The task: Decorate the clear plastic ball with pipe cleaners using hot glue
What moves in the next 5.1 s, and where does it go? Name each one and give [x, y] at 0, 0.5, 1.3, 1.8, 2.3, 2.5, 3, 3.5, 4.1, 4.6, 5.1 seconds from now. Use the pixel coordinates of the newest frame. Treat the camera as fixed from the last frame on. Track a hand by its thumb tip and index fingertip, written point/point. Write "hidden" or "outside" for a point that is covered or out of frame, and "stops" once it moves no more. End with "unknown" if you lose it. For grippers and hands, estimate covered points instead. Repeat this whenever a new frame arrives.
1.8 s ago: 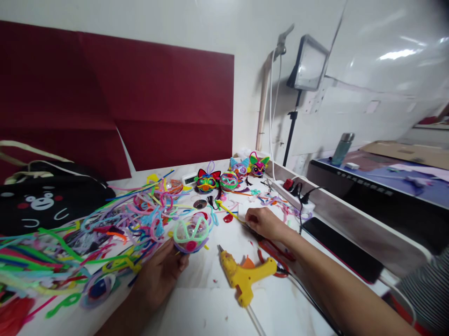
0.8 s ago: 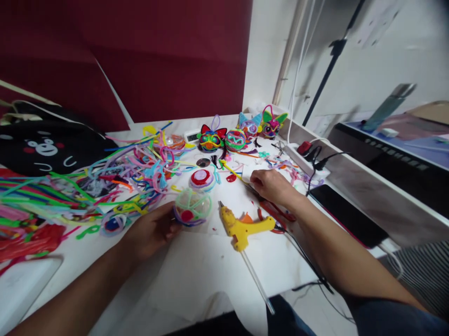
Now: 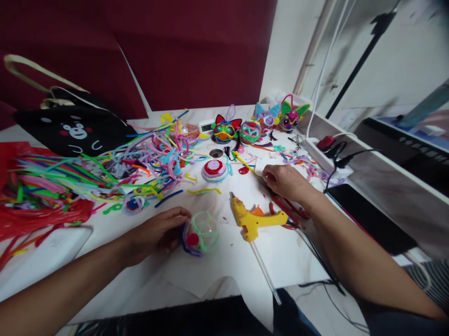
clear plastic ball decorated with green, purple and red pipe cleaners: [200, 233] [199, 235] [202, 240] [204, 235] [205, 241] [204, 234] stops
left hand: [191, 220]/[192, 223] [187, 225]/[189, 226] [188, 247]/[221, 222] [195, 250]/[224, 204] [202, 263]/[217, 204] [175, 201]/[188, 192] [176, 198]/[177, 205] [177, 197]/[178, 203] [171, 195]/[176, 201] [176, 198]/[182, 205] [173, 197]/[183, 202]
right hand: [269, 178]/[264, 178] [268, 180]/[263, 181] [267, 180]/[263, 181] [266, 181]/[263, 182] [265, 179]/[262, 182] [264, 177]/[260, 181] [261, 176]/[261, 178] [260, 173]/[263, 179] [269, 166]/[266, 169] [267, 168]/[264, 170] [268, 171]/[266, 174]

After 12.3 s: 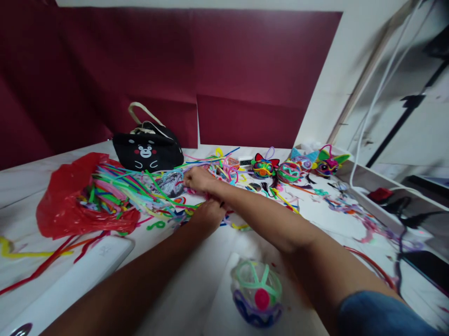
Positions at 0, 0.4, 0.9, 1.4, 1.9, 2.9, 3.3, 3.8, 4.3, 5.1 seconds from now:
red pipe cleaner: hidden [229, 169] [259, 195] [272, 201] [284, 202] [306, 230] [279, 223] [274, 221] [269, 224] [267, 221]
left hand: [230, 210]/[230, 201] [219, 205]/[226, 198] [245, 193]/[238, 182] [255, 207]/[249, 205] [242, 206]/[237, 207] [254, 213]/[254, 209] [260, 221]/[262, 220] [262, 224]/[266, 220] [263, 227]/[266, 227] [260, 222]/[258, 219]
right hand: [186, 184]/[186, 187] [226, 164]/[225, 163] [254, 187]/[256, 185] [274, 196]/[276, 197] [283, 198]/[286, 199] [303, 224]/[301, 224] [281, 218]/[274, 219] [281, 222]/[273, 224] [277, 228]/[268, 231] [275, 225]/[271, 228]

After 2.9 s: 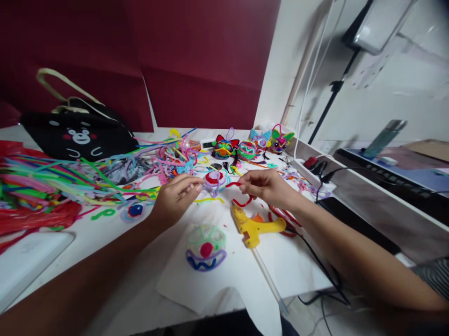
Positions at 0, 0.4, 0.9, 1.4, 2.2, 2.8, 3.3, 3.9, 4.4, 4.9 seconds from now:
red pipe cleaner: [242, 194] [222, 192] [219, 191] [215, 195] [212, 192] [212, 194] stops
left hand: [200, 187]/[204, 185] [206, 193]/[210, 192] [208, 195]/[214, 192] [209, 198]/[213, 198] [206, 194]/[206, 193] [203, 194]/[206, 191] [204, 194]/[204, 191] [204, 196]/[204, 193] [206, 199]/[205, 196] [210, 197]/[206, 194]
right hand: [239, 189]/[240, 190] [223, 188]/[218, 190] [224, 191]/[218, 195] [222, 197]/[214, 200] [218, 195]/[215, 198] [217, 196]/[214, 198] [216, 198]/[214, 200] [214, 199]/[213, 199] [215, 200]/[215, 204] [215, 201]/[216, 205]

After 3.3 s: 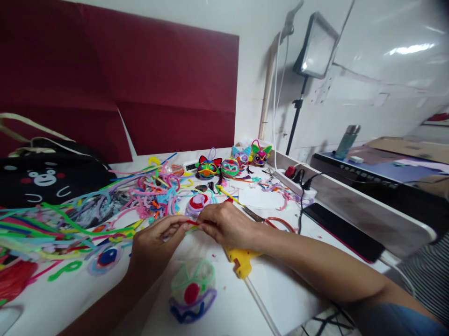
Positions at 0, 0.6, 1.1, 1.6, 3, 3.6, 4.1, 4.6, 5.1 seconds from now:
red pipe cleaner: [196, 223] [196, 224] [195, 227] [197, 226] [197, 226] [195, 227] [201, 234] [203, 234] [206, 235]
left hand: [188, 226]/[187, 222] [188, 228]/[188, 223] [190, 231]/[189, 227] [193, 228]/[190, 224] [190, 227]/[192, 227] [188, 226]/[189, 233] [193, 225]/[193, 230] stops

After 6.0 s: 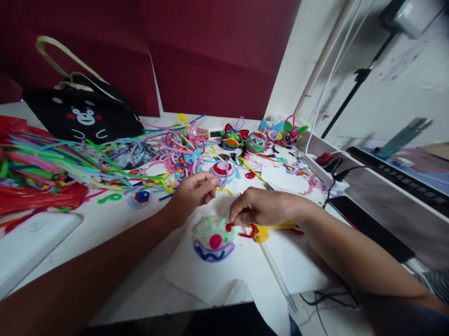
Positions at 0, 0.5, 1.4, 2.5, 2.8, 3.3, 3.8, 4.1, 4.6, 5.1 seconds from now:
red pipe cleaner: [240, 230] [239, 229] [239, 228] [236, 194] [232, 193] [230, 193] [226, 190] stops
left hand: [220, 181]/[219, 188] [223, 186]/[218, 193] [224, 188]/[219, 195] [227, 195]/[224, 200] [224, 189]/[219, 195] [224, 184]/[222, 190] [221, 189]/[221, 192] [218, 186]/[218, 190] [220, 183]/[219, 189] [222, 189]/[221, 193]
right hand: [241, 221]/[233, 232] [237, 223]/[233, 228] [236, 224]/[232, 226] [237, 191]/[235, 196] [233, 190]/[232, 193] [230, 189]/[229, 193] [232, 189]/[227, 192] [231, 189]/[230, 192] [231, 189]/[230, 194] [231, 191]/[226, 193]

